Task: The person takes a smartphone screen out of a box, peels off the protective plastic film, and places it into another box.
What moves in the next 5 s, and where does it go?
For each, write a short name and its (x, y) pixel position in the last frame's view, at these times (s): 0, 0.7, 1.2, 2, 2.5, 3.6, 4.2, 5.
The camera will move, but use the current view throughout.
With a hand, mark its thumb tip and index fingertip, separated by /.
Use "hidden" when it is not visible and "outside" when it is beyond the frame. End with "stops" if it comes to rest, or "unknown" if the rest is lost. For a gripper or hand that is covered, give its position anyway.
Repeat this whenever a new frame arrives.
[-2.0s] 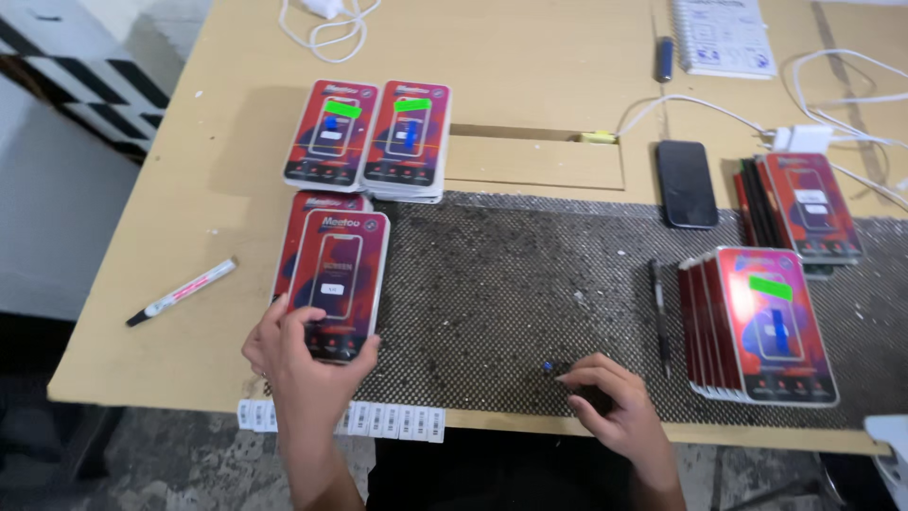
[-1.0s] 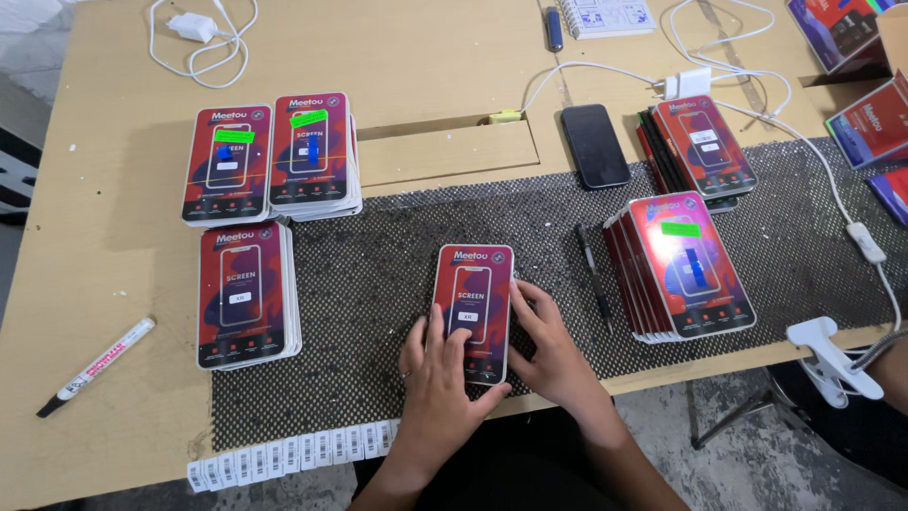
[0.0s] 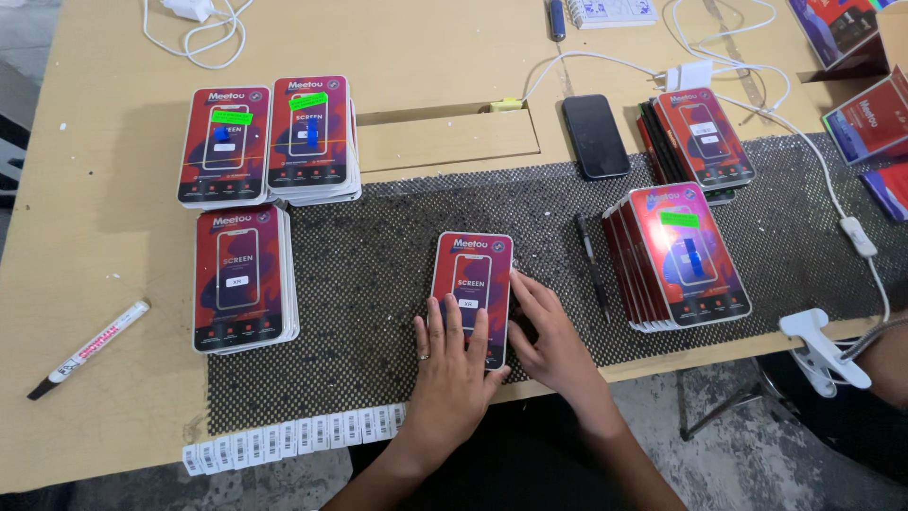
red Meetou screen box with white interior: (471, 299) (470, 298) (441, 298) (443, 306) (450, 306) (450, 306) (450, 306) (432, 304)
blue plastic sheet: hidden hidden (466, 302) (469, 296) (414, 314) (385, 314) stops
left hand: (509, 369)/(482, 309) (510, 368)/(482, 308) (392, 353)/(362, 295) (404, 361)/(378, 325) (406, 362)/(383, 325) (511, 386)/(497, 331) (501, 380)/(493, 326) (494, 371)/(471, 312)
right hand: (506, 324)/(510, 271) (507, 320)/(509, 270) (497, 330)/(505, 277) (471, 381)/(472, 311) (434, 371)/(420, 342) (497, 228)/(490, 236) (479, 239)/(486, 241) (479, 238)/(477, 245)

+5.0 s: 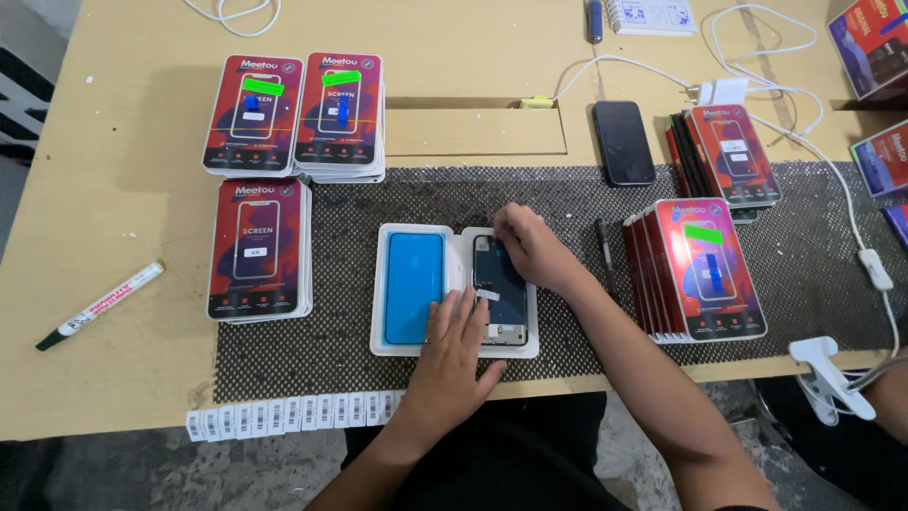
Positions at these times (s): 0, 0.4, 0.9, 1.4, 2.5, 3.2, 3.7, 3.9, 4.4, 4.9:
black smartphone screen: (501, 288) (503, 281) (507, 288) (492, 350) (470, 288) (487, 276) (475, 278) (466, 277) (484, 266) (504, 255)
left hand: (505, 363)/(488, 302) (506, 362)/(488, 299) (504, 362)/(475, 289) (488, 343)/(480, 284) (457, 307)/(424, 251) (495, 322)/(461, 260) (482, 318)/(443, 255) (482, 317)/(438, 254) (484, 314)/(434, 252) (473, 316)/(426, 253)
right hand: (502, 230)/(500, 236) (517, 212)/(516, 220) (555, 204)/(559, 204) (535, 251)/(539, 220) (505, 326)/(480, 285) (494, 282)/(499, 276) (491, 292)/(497, 288) (489, 285)/(498, 282) (477, 305)/(485, 301) (483, 308)/(487, 301)

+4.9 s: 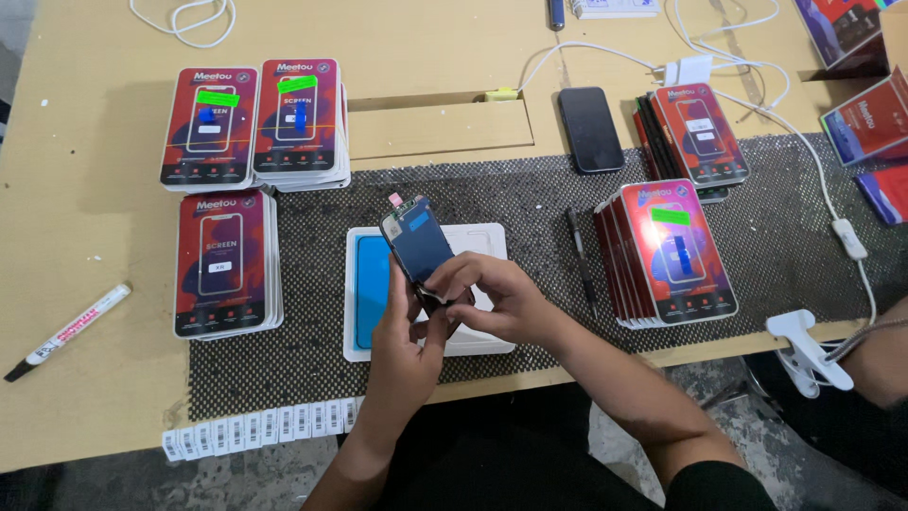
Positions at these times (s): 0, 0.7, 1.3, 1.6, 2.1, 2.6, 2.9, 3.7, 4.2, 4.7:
black smartphone screen: (424, 257) (434, 279) (439, 279) (451, 277) (457, 272) stops
left hand: (439, 316)/(387, 256) (423, 321)/(398, 258) (409, 314)/(371, 269) (410, 317)/(367, 270) (406, 319)/(376, 271) (413, 322)/(378, 275) (413, 320)/(374, 276) (417, 321)/(384, 280) stops
right hand: (445, 308)/(448, 300) (448, 302)/(429, 263) (455, 302)/(436, 268) (463, 299)/(450, 277) (464, 291)/(451, 262) (464, 296)/(452, 268) (463, 297)/(452, 269) (471, 301)/(461, 276) (470, 298)/(460, 280) (470, 295)/(457, 267)

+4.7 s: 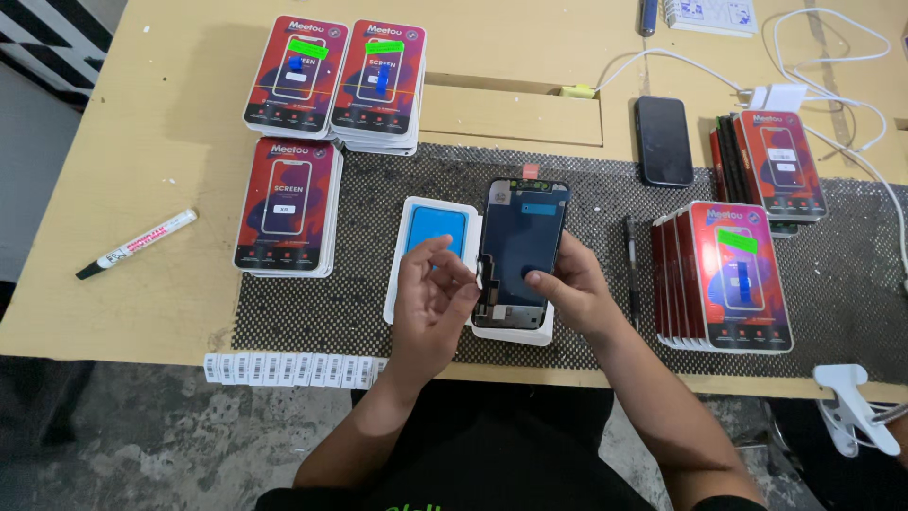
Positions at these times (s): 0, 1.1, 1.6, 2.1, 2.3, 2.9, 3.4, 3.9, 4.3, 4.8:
black smartphone screen: (519, 254) (515, 262) (513, 267) (508, 275) (506, 278) (499, 282) (496, 283) (534, 241) (506, 222) (508, 222)
left hand: (471, 288)/(448, 241) (490, 289)/(483, 248) (488, 294)/(480, 256) (482, 289)/(476, 270) (484, 293)/(475, 277) (478, 289)/(472, 286) (480, 291)/(470, 289) (517, 318)/(512, 280) (497, 295)/(491, 251) (478, 285)/(487, 243)
right hand: (525, 275)/(518, 245) (503, 285)/(511, 226) (499, 289)/(510, 232) (506, 290)/(507, 238) (504, 295)/(505, 241) (503, 302)/(499, 248) (497, 305)/(494, 251) (528, 262)/(541, 212) (503, 302)/(509, 219) (506, 297)/(509, 226)

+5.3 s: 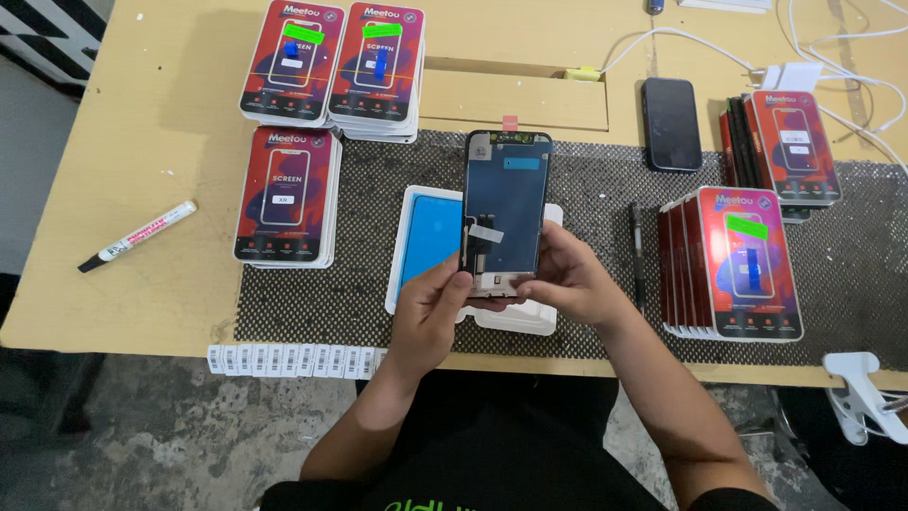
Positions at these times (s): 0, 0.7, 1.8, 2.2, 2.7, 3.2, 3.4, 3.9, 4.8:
black smartphone screen: (505, 214) (511, 225) (505, 268) (499, 286) (503, 284) (506, 289) (510, 290) (515, 302) (502, 233)
left hand: (466, 275)/(486, 238) (479, 286)/(497, 262) (460, 277)/(482, 285) (459, 277)/(486, 275) (458, 275)/(457, 231) (470, 280)/(481, 248) (480, 281)/(492, 249) (481, 289)/(491, 239) (447, 278)/(453, 268)
right hand: (515, 291)/(508, 225) (530, 267)/(517, 240) (536, 278)/(520, 274) (527, 281)/(525, 299) (525, 268)/(505, 253) (531, 261)/(514, 263) (545, 240)/(527, 255) (543, 237)/(541, 274) (594, 212)/(579, 185)

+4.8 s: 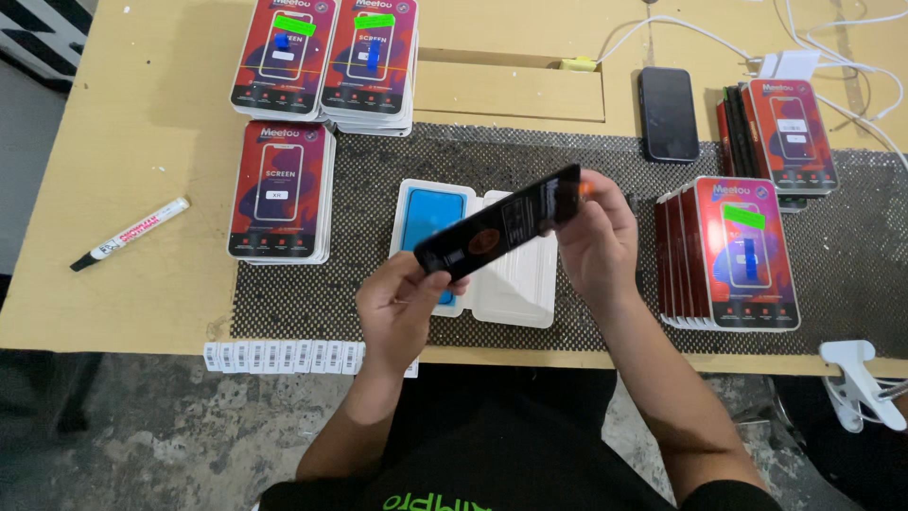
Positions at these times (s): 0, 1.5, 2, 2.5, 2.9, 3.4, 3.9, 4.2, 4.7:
black smartphone screen: (498, 227) (487, 221) (498, 223) (491, 224) (489, 229) (482, 237) (470, 254) stops
clear printed protective film: (498, 227) (495, 277) (500, 281) (492, 277) (492, 267) (484, 238) (471, 254) stops
left hand: (442, 273)/(448, 263) (414, 272)/(383, 220) (416, 275)/(394, 230) (409, 269)/(384, 220) (406, 271)/(382, 222) (417, 275)/(392, 208) (395, 278)/(406, 215) (399, 265)/(413, 217) (389, 247)/(412, 216)
right hand: (591, 205)/(574, 178) (590, 270)/(590, 272) (597, 283)/(593, 284) (591, 281)/(588, 282) (591, 260)/(586, 264) (591, 252)/(596, 199) (558, 250)/(565, 250) stops

